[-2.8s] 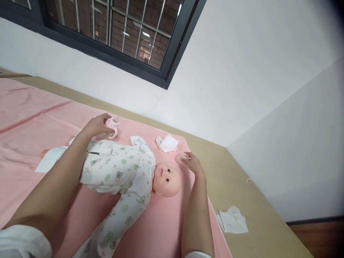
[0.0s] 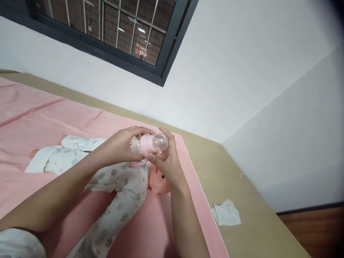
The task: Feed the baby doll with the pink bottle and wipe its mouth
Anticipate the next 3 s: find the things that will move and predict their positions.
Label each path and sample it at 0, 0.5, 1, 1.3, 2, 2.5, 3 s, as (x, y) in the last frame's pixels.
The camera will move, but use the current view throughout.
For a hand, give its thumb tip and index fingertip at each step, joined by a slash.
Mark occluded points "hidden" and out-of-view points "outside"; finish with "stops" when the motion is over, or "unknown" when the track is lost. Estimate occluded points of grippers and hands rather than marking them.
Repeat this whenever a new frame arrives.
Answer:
pink baby bottle: (142, 145) (163, 138) (186, 150) (183, 155) stops
clear bottle cap: (160, 142) (186, 135) (196, 145) (191, 149) stops
left hand: (145, 154)/(153, 135) (145, 139)/(145, 124) (116, 117)/(116, 114) (113, 119)/(111, 118) (114, 115)/(114, 115) (131, 144)/(138, 133) (67, 172)/(98, 140)
right hand: (148, 153)/(159, 128) (172, 138)/(189, 124) (189, 146)/(197, 141) (186, 151)/(195, 145) (192, 145)/(204, 144) (194, 154)/(191, 151) (153, 204)/(147, 198)

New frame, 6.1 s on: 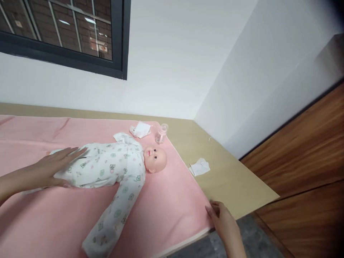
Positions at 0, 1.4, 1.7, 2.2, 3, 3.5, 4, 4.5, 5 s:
pink baby bottle: (161, 135) (162, 134) (151, 125) (125, 138) (122, 139) (120, 138) (120, 135) (107, 124) (94, 128)
clear bottle cap: (164, 128) (168, 126) (162, 119) (137, 129) (137, 132) (136, 133) (135, 130) (163, 123) (162, 138)
left hand: (71, 176)/(83, 150) (117, 141)/(125, 132) (123, 136)/(129, 124) (126, 142)/(134, 127) (123, 141)/(132, 128) (124, 142)/(134, 126) (121, 139)/(130, 125) (109, 128)/(110, 115) (98, 129)/(95, 118)
right hand: (209, 203)/(210, 203) (165, 127)/(169, 122) (158, 121)/(162, 113) (130, 134)/(134, 125) (129, 140)/(131, 127) (131, 141)/(131, 127) (127, 137)/(131, 123) (157, 125)/(163, 115) (160, 141)/(162, 133)

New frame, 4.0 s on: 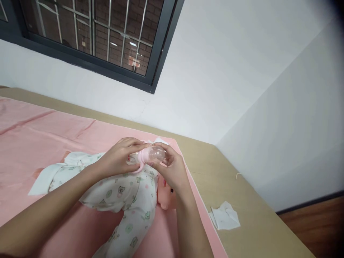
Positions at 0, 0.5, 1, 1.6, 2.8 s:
pink baby bottle: (139, 157) (127, 139) (113, 137) (109, 141) (109, 144)
clear bottle cap: (157, 154) (185, 147) (178, 161) (177, 162) (178, 166)
left hand: (138, 160)/(151, 145) (127, 143)/(132, 129) (116, 139)/(117, 126) (112, 144)/(111, 134) (174, 175)/(168, 175)
right hand: (146, 162)/(153, 145) (179, 149)/(186, 138) (176, 164)/(179, 156) (172, 162)/(180, 156) (187, 160)/(185, 157)

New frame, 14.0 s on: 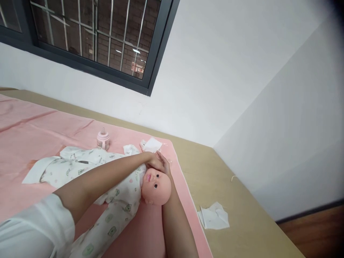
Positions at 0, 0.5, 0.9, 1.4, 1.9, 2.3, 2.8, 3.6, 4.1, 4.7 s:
baby doll in white pajamas: (114, 185) (113, 177) (110, 176) stops
white wipe: (153, 145) (153, 145) (156, 157) (143, 163) (145, 165) (142, 161) (141, 179) (141, 184) (138, 184) (140, 179)
right hand: (159, 154)/(158, 152) (159, 153)/(157, 151) (164, 149)/(162, 151) (147, 164)/(149, 161) (153, 162)/(151, 154) (149, 158)/(150, 147) (160, 156)/(160, 153) (156, 161)/(155, 159) stops

